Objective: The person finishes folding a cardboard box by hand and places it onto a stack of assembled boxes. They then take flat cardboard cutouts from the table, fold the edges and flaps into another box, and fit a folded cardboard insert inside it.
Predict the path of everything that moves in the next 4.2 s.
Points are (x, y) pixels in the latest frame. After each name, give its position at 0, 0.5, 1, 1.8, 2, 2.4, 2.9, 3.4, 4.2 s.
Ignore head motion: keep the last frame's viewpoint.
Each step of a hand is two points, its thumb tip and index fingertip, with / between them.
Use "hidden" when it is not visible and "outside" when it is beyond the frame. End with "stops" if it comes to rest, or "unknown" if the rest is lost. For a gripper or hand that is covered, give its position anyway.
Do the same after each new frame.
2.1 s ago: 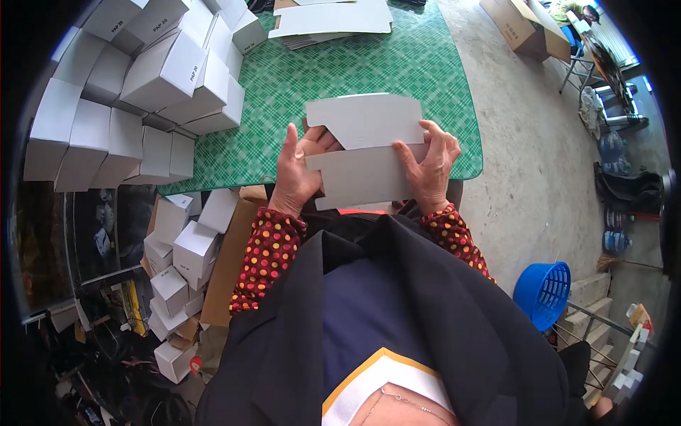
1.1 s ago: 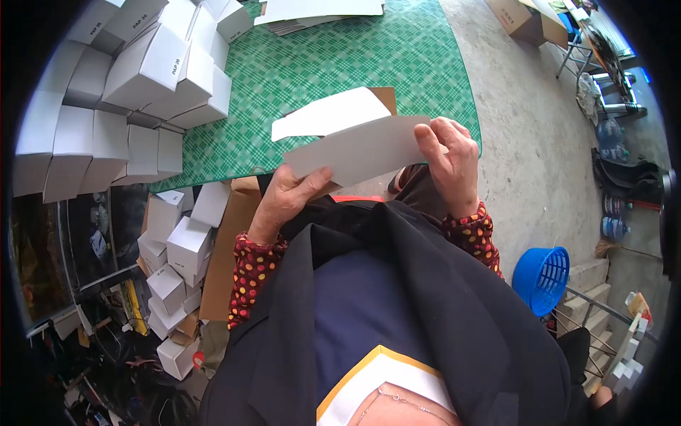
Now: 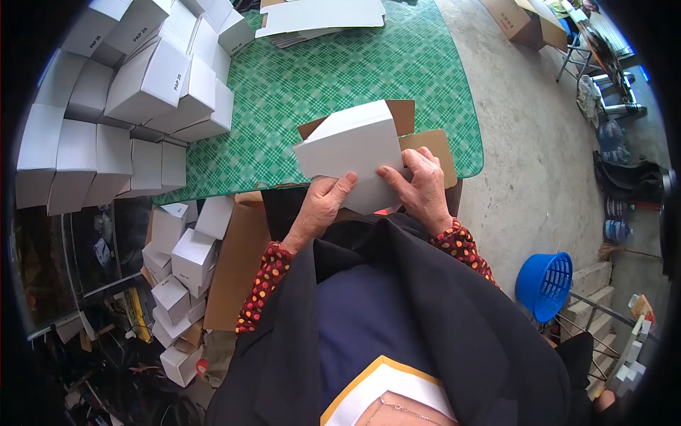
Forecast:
white cardboard box with brown interior: (364, 152) (372, 146) (373, 140) (339, 105) (336, 113) (345, 133) (357, 126) (370, 118) (382, 127)
left hand: (350, 176)/(358, 190) (304, 161)/(328, 148) (335, 196)/(326, 140) (272, 157)/(301, 115) (250, 127)/(286, 105) (279, 107)/(305, 105) (296, 97)/(320, 96) (364, 144)/(334, 129) (374, 163)/(341, 135)
right hand: (380, 172)/(400, 175) (412, 145)/(410, 158) (440, 123)/(421, 139) (392, 161)/(380, 164) (368, 182)/(360, 186) (347, 188)/(345, 169) (351, 179)/(354, 147) (369, 143)/(377, 115) (390, 196)/(397, 160)

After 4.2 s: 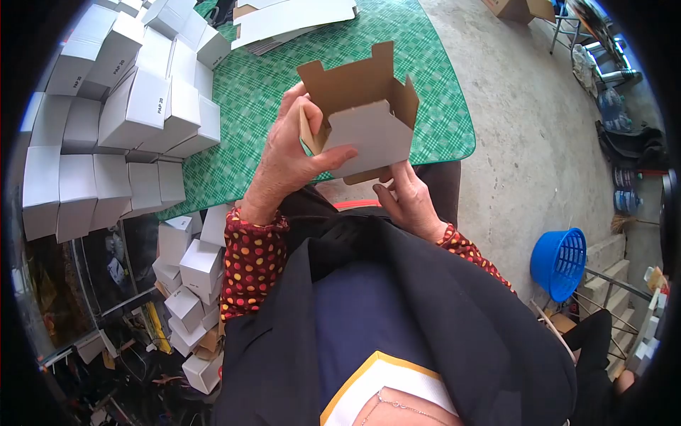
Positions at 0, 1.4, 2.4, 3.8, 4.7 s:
white cardboard box with brown interior: (359, 119) (367, 112) (375, 115) (369, 112) (374, 114)
left hand: (352, 156)/(314, 134) (365, 157)/(320, 93) (365, 153)/(329, 98) (363, 150)/(343, 114) (367, 148)/(340, 114)
right hand: (380, 187)/(382, 150) (408, 117)/(403, 49) (419, 108)/(411, 68) (396, 107)/(399, 100) (441, 125)/(409, 73)

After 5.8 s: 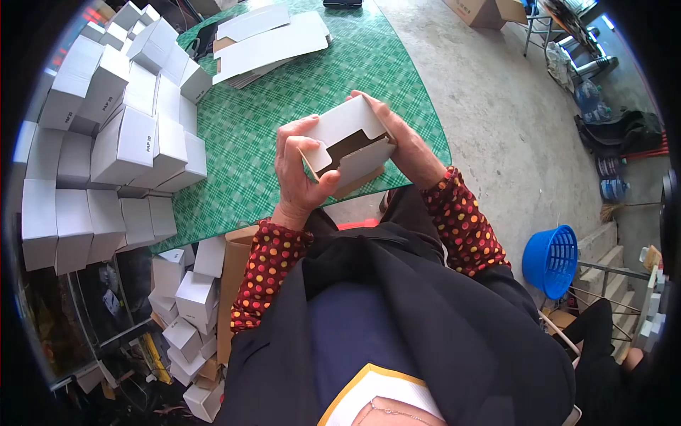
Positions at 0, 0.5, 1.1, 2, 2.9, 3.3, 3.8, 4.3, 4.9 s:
left hand: (346, 172)/(317, 145) (346, 181)/(317, 144) (322, 148)/(311, 119) (326, 154)/(333, 136) (320, 152)/(328, 129) (312, 140)/(314, 119) stops
right hand: (383, 106)/(355, 97) (363, 125)/(343, 108) (364, 133)/(348, 103) (384, 139)/(361, 123) (349, 147)/(359, 122) (342, 151)/(344, 143) (328, 186)/(340, 156) (326, 183)/(343, 163) (331, 182)/(341, 156)

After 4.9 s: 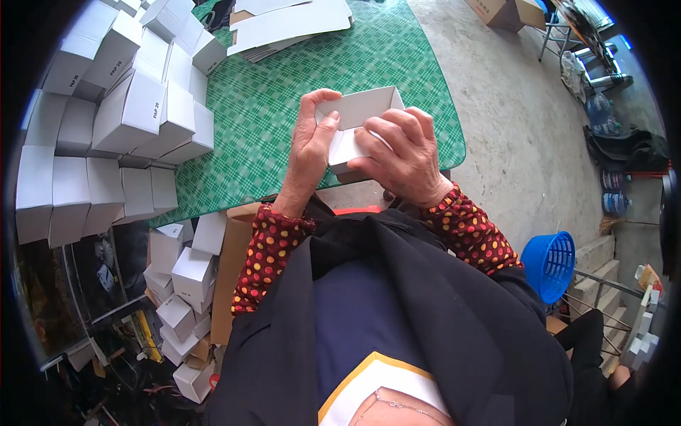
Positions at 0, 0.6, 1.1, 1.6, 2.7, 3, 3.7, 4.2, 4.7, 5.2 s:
white cardboard box with brown interior: (361, 132) (348, 120) (346, 128) (319, 106) (311, 76) (314, 119) (340, 131) (345, 133) (345, 133) (341, 129)
left hand: (332, 121)/(336, 98) (352, 157)/(298, 108) (283, 128)/(302, 128) (276, 151)/(267, 122) (282, 62)/(294, 53) (283, 89)/(298, 94) (318, 193)/(297, 114) (335, 185)/(313, 107) (335, 186)/(316, 112) (333, 184)/(308, 109)
right hand: (349, 160)/(362, 135) (379, 153)/(388, 124) (394, 150)/(397, 123) (382, 143)/(387, 107) (435, 416)/outside (400, 195)/(386, 197) (341, 147)/(341, 144) (340, 157)/(341, 153) (339, 160)/(338, 155) (326, 153)/(326, 150)

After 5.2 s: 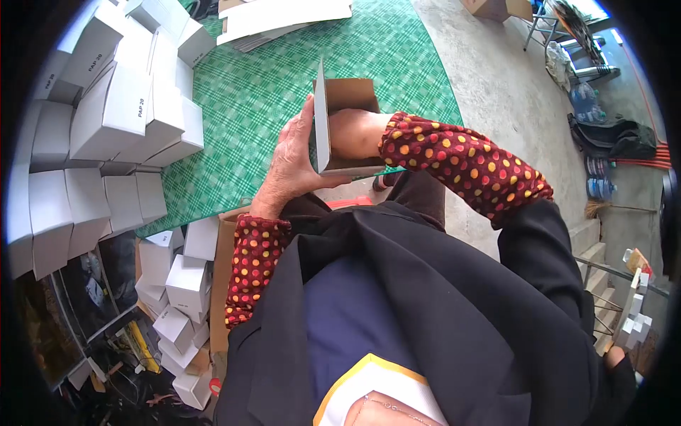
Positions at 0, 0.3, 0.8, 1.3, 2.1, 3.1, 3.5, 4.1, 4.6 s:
white cardboard box with brown interior: (348, 124) (341, 120) (355, 118) (355, 118) (355, 118) (338, 114) (336, 117) stops
left hand: (338, 182)/(311, 102) (338, 177)/(305, 104) (334, 171)/(293, 109) (414, 195)/(409, 195) (357, 186)/(350, 161) (349, 165)/(302, 77) (346, 168)/(308, 81) unknown
right hand: (326, 148)/(325, 145) (332, 131)/(331, 127) (344, 103)/(338, 102) (372, 88)/(367, 76) (391, 117)/(391, 98) (345, 128)/(340, 115) (325, 120)/(320, 111) (328, 130)/(321, 124) (321, 139)/(311, 134)

